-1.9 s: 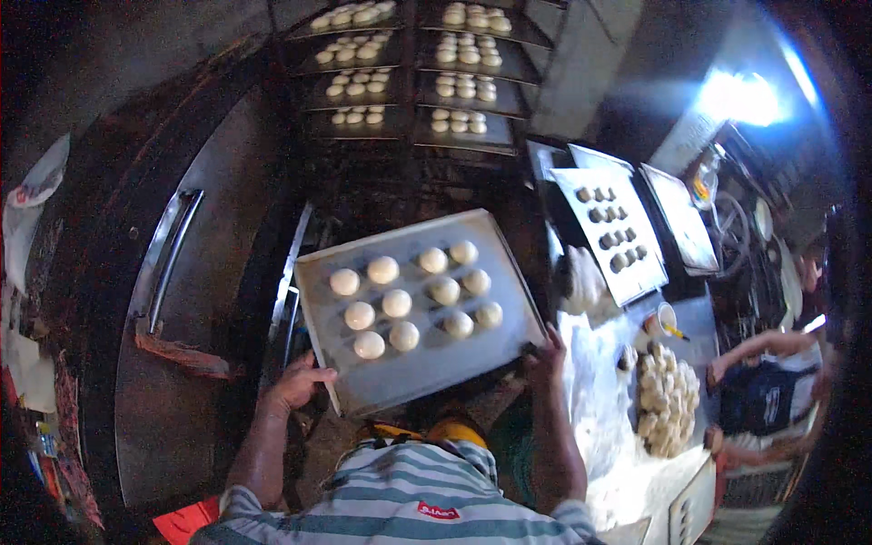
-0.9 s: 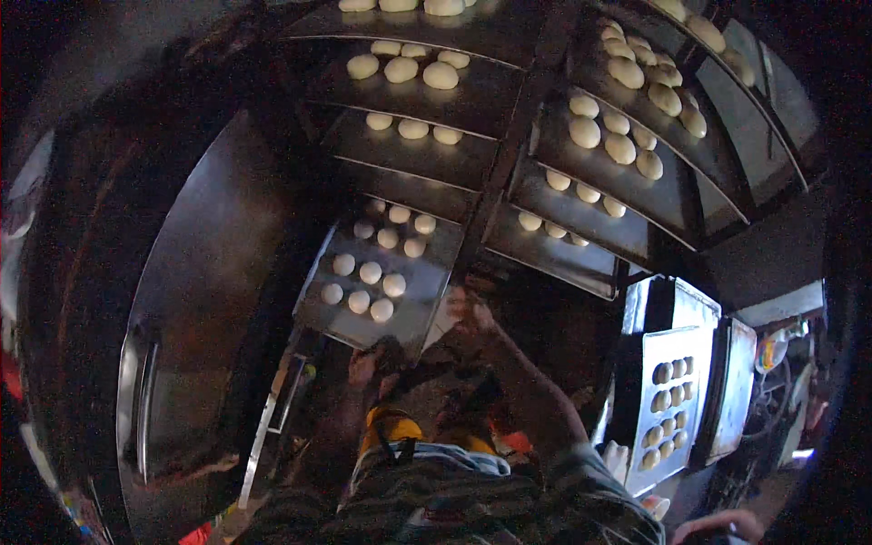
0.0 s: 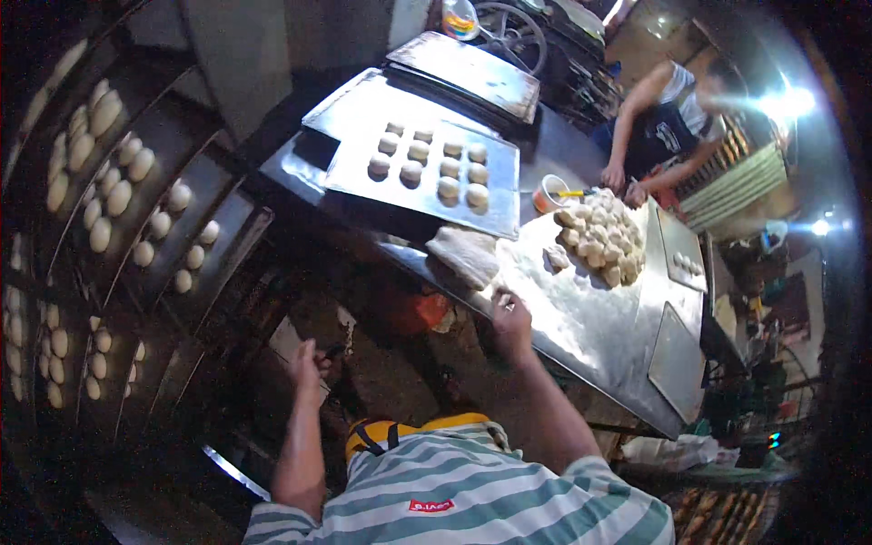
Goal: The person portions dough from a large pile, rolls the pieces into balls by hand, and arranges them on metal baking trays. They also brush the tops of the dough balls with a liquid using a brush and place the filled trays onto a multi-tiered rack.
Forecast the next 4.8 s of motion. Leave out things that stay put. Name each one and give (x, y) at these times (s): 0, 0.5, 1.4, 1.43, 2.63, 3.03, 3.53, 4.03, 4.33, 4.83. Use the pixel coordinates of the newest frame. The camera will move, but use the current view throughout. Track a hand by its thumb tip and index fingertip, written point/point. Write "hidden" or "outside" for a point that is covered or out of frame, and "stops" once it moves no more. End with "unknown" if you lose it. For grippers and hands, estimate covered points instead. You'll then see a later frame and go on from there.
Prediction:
metal baking tray with twelve dough balls: (428, 163) (434, 189) (312, 331) (306, 327) (281, 262) stops
dough ball: (556, 258) (556, 258) (556, 258) (556, 258) (557, 258) (558, 305) hidden hidden hidden hidden
dough ball: hidden hidden hidden hidden hidden (613, 248) hidden hidden hidden (623, 342)
left hand: (313, 339)/(316, 343) (463, 267)/(453, 251) (339, 420)/(334, 405) (333, 415)/(327, 400) (548, 265)/(549, 242) (554, 297)/(548, 289) (563, 325)/(570, 317) (566, 318)/(577, 307) (551, 297)/(562, 282) (555, 316)/(567, 307)
right hand: (497, 297)/(501, 289) (504, 254)/(494, 257) (416, 322)/(394, 305) (410, 321)/(389, 304) (604, 309)/(607, 300) (603, 254)/(607, 245) (625, 351)/(624, 346) (620, 338)/(620, 329) (630, 332)/(630, 322) (624, 340)/(625, 331)

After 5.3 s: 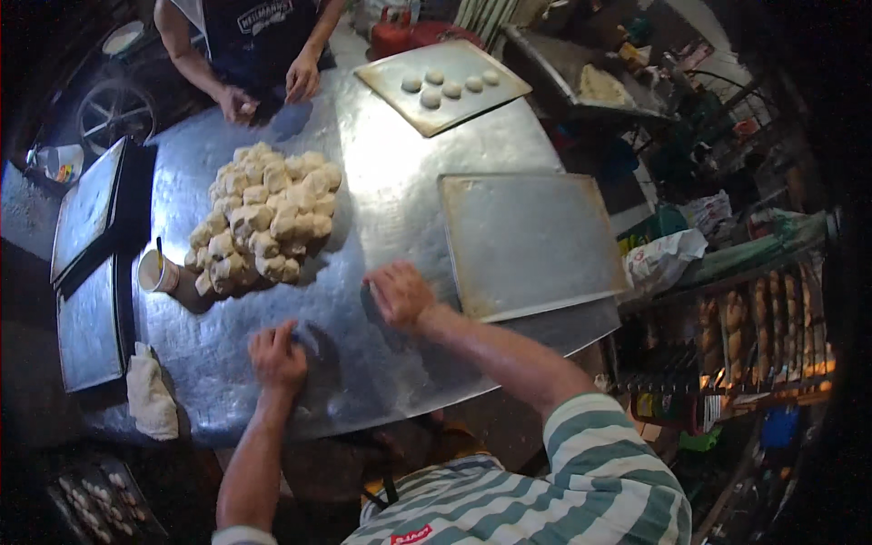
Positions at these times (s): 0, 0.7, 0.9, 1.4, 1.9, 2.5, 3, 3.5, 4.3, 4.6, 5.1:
dough ball: hidden (249, 324) hidden hidden hidden (240, 327) (264, 346) (261, 344) (484, 208) stops
dough ball: (389, 276) (385, 243) hidden hidden hidden (383, 212) (389, 227) (393, 222) (507, 206) (504, 204) (514, 199)
left hand: (286, 341)/(285, 318) (256, 325)/(253, 304) (280, 331)/(284, 309) (276, 314)/(280, 297) (270, 301)/(270, 285) (249, 321)/(238, 318) (249, 308)/(226, 300) (259, 304)/(229, 295) (468, 218)/(457, 209) (477, 208)/(466, 198) (270, 220)/(260, 201)
right hand: (382, 280)/(373, 271) (384, 245)/(374, 238) (370, 250)/(362, 243) (363, 229)/(357, 221) (366, 214)/(361, 204) (374, 218)/(376, 202) (368, 210)/(377, 216) (370, 164)/(380, 159) (507, 209)/(505, 199) (506, 206)/(508, 194) (344, 221)/(342, 206)

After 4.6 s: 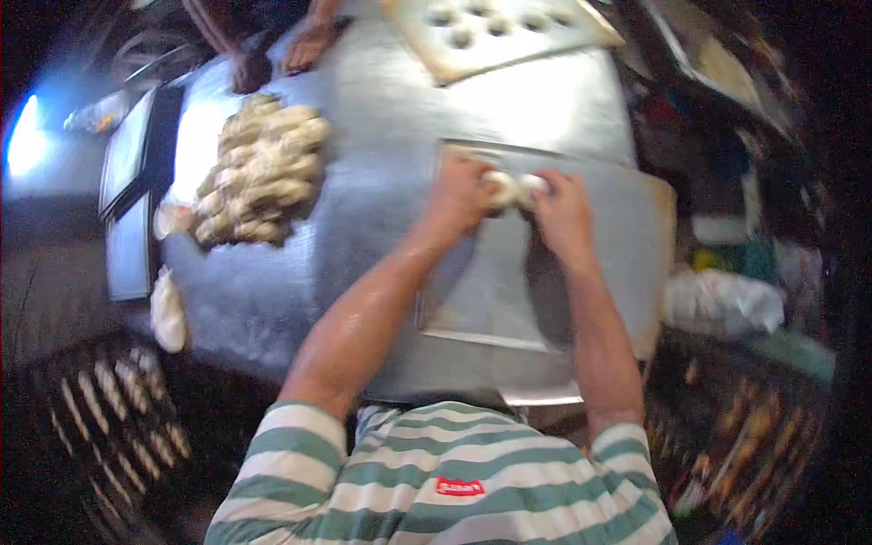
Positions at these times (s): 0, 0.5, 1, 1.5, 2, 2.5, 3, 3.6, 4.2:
dough ball: hidden (210, 181) (191, 290) hidden hidden hidden hidden hidden (233, 288)
dough ball: hidden hidden (252, 257) (304, 264) (356, 271) (355, 280) (354, 288) (322, 237) (341, 258)
left hand: (494, 187)/(487, 168) (256, 179)/(248, 159) (219, 286)/(216, 273) (255, 252)/(251, 236) (255, 280)/(248, 256) (269, 293)/(268, 274) (276, 293)/(276, 276) (262, 252)/(263, 234) (257, 267)/(254, 250)
right hand: (537, 191)/(546, 176) (313, 191)/(316, 172) (322, 245)/(321, 226) (369, 239)/(371, 233) (396, 226)/(391, 218) (418, 238)/(411, 225) (402, 246)/(394, 236) (374, 204)/(362, 197) (383, 224)/(371, 213)

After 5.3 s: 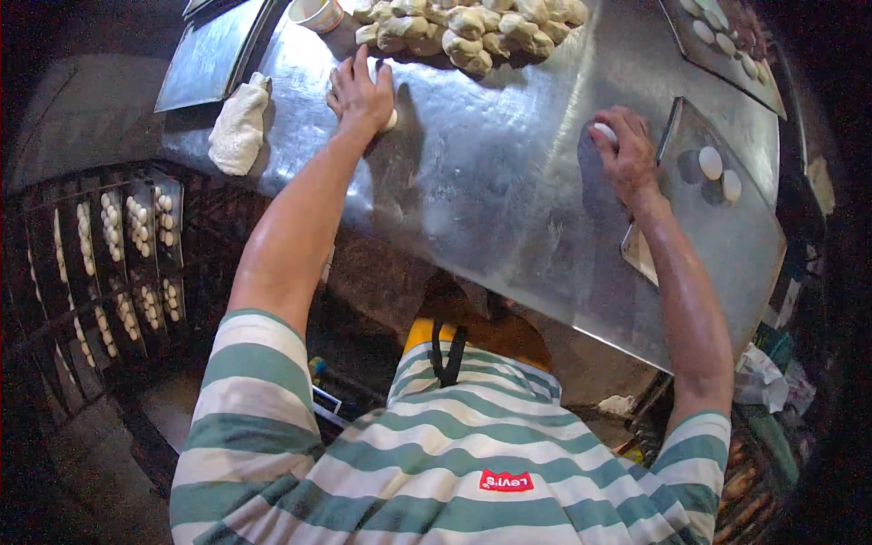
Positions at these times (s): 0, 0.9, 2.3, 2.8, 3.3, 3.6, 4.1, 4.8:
dough ball: (386, 119) (394, 125) (704, 200) stops
dough ball: (602, 135) (605, 142) (723, 223) stops
dough ball: hidden hidden (455, 20) (390, 160) (426, 92) hidden hidden hidden
left hand: (391, 70)/(362, 51) (386, 102)/(368, 84) (473, 22)/(460, 9) (386, 155)/(389, 145) (426, 97)/(423, 88) (420, 121)/(433, 98) (419, 106)/(443, 81) (399, 131)/(420, 105)
right hand: (595, 128)/(602, 118) (614, 82)/(622, 82) (601, 86)/(605, 73) (560, 53)/(574, 48) (539, 123)/(551, 120) (522, 142)/(527, 131) (552, 130)/(549, 117) (539, 161)/(539, 151)

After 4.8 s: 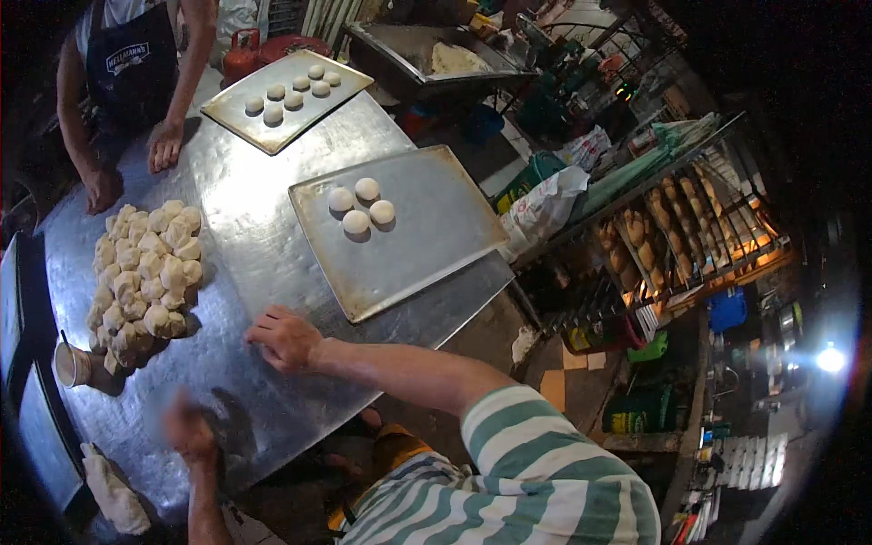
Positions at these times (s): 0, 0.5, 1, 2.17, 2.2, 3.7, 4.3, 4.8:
dough ball: hidden hidden hidden (160, 412) (168, 414) (305, 307) (365, 249) (367, 246)
dough ball: hidden hidden hidden (251, 292) (254, 291) (364, 255) (381, 242) (394, 233)
left hand: (184, 411)/(175, 382) (179, 397)/(171, 369) (173, 385)/(166, 363) (156, 397)/(148, 399) (162, 400)/(154, 402) (299, 324)/(281, 313) (362, 253)/(347, 247) (159, 314)/(147, 313)
right hand: (258, 339)/(252, 334) (244, 322)/(238, 318) (238, 305)/(229, 299) (246, 306)/(242, 291) (248, 307)/(244, 293) (366, 272)/(360, 253) (365, 230)/(359, 215) (249, 265)/(245, 250)

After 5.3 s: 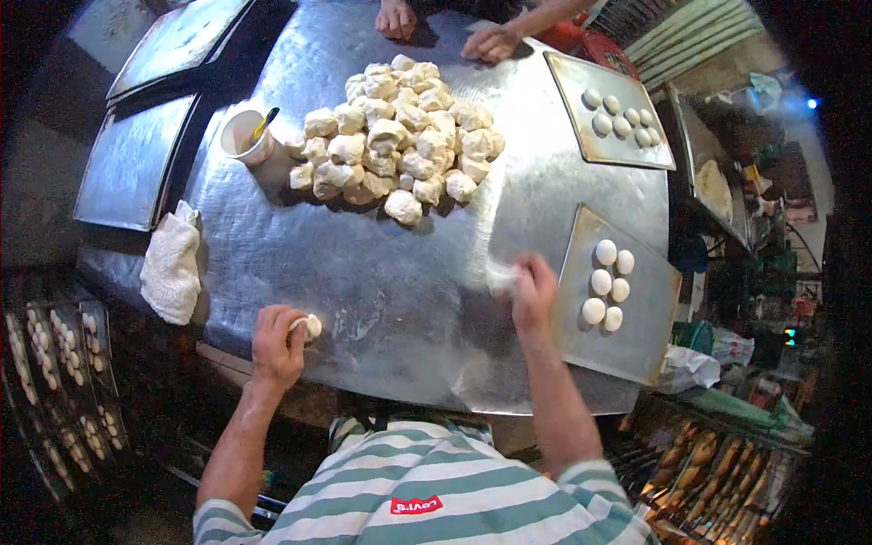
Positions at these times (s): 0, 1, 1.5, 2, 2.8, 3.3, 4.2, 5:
dough ball: (308, 327) hidden hidden hidden hidden hidden (324, 246) (346, 280)
dough ball: (501, 277) hidden hidden hidden (483, 289) (491, 269) (505, 236) (513, 244)
left hand: (306, 325)/(306, 314) (309, 272)/(313, 237) (317, 277)/(330, 251) (336, 270)/(348, 250) (350, 275)/(360, 255) (363, 268)/(375, 255) (335, 240)/(318, 235) (347, 224)/(311, 194)
right hand: (507, 272)/(507, 268) (470, 286)/(467, 269) (461, 290)/(459, 277) (458, 278)/(455, 267) (480, 272)/(476, 259) (487, 245)/(480, 231) (497, 237)/(499, 222) (515, 189)/(523, 186)

